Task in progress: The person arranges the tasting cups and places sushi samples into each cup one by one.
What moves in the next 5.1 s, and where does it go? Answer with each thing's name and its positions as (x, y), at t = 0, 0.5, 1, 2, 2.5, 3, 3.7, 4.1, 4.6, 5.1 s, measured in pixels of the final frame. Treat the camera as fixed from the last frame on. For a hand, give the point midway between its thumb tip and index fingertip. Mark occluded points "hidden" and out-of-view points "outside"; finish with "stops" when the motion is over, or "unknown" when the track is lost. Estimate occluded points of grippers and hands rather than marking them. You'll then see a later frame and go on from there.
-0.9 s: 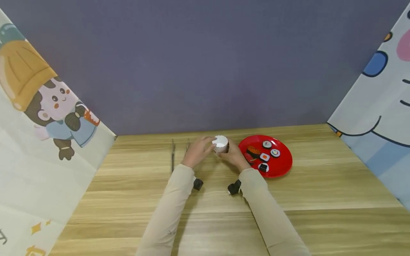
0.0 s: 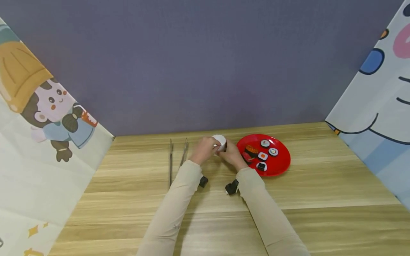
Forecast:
white paper tasting cup: (219, 142) (220, 141) (219, 140) (209, 130) (203, 134) (202, 145) (203, 145) hidden hidden hidden
left hand: (222, 148) (222, 146) (220, 143) (211, 133) (203, 135) (204, 145) (206, 149) (210, 143) (219, 147) (221, 147)

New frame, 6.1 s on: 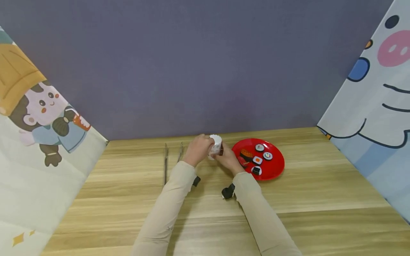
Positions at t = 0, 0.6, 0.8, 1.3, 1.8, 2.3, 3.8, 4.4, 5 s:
white paper tasting cup: (215, 142) (208, 136) (207, 137) (202, 142) (199, 150) (198, 162) stops
left hand: (215, 145) (208, 139) (206, 139) (200, 144) (194, 153) (196, 165) (206, 160) (215, 152) (216, 150)

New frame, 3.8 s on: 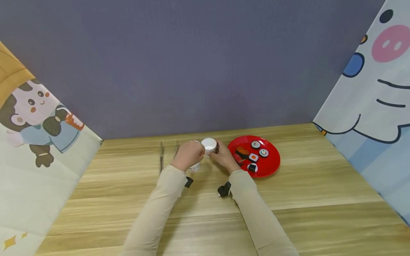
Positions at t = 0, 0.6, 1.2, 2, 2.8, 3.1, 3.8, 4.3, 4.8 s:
white paper tasting cup: (209, 145) (212, 144) (212, 144) (211, 142) (209, 140) (209, 144) (210, 163) (212, 172) (212, 167)
left hand: (202, 158) (210, 149) (212, 147) (210, 147) (208, 146) (208, 151) (209, 167) (209, 175) (207, 171)

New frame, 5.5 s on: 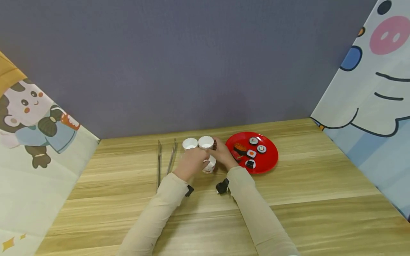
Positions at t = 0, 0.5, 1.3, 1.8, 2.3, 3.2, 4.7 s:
white paper tasting cup: (206, 143) (206, 143) (209, 142) (209, 142) (208, 141) (203, 135) (195, 168)
left hand: (208, 163) (205, 152) (206, 151) (206, 150) (206, 149) (200, 140) (195, 168)

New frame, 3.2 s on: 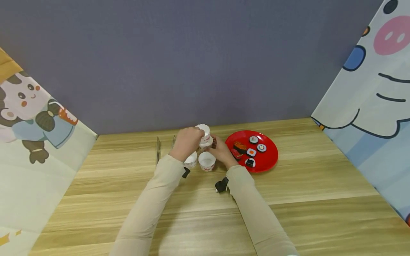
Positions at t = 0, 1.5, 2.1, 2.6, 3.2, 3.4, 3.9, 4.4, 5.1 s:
white paper tasting cup: (203, 132) (196, 166) (191, 175) stops
left hand: (200, 138) (195, 166) (193, 171) (193, 174) (192, 175) (192, 173) (195, 155) (199, 145) (202, 143)

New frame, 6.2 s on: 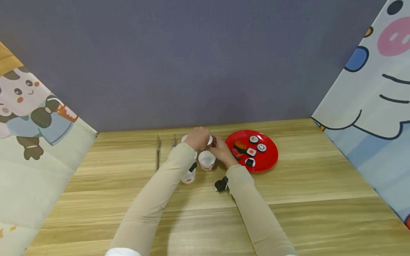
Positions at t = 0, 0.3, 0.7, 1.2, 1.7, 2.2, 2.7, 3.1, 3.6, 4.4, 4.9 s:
white paper tasting cup: (209, 140) (209, 140) (209, 140) (209, 140) (208, 140) (208, 139) (205, 135) (204, 132) (205, 143) (210, 172) (209, 177)
left hand: (205, 144) (205, 144) (206, 145) (206, 144) (206, 144) (204, 141) (201, 137) (200, 137) (199, 148) (203, 176) (206, 180)

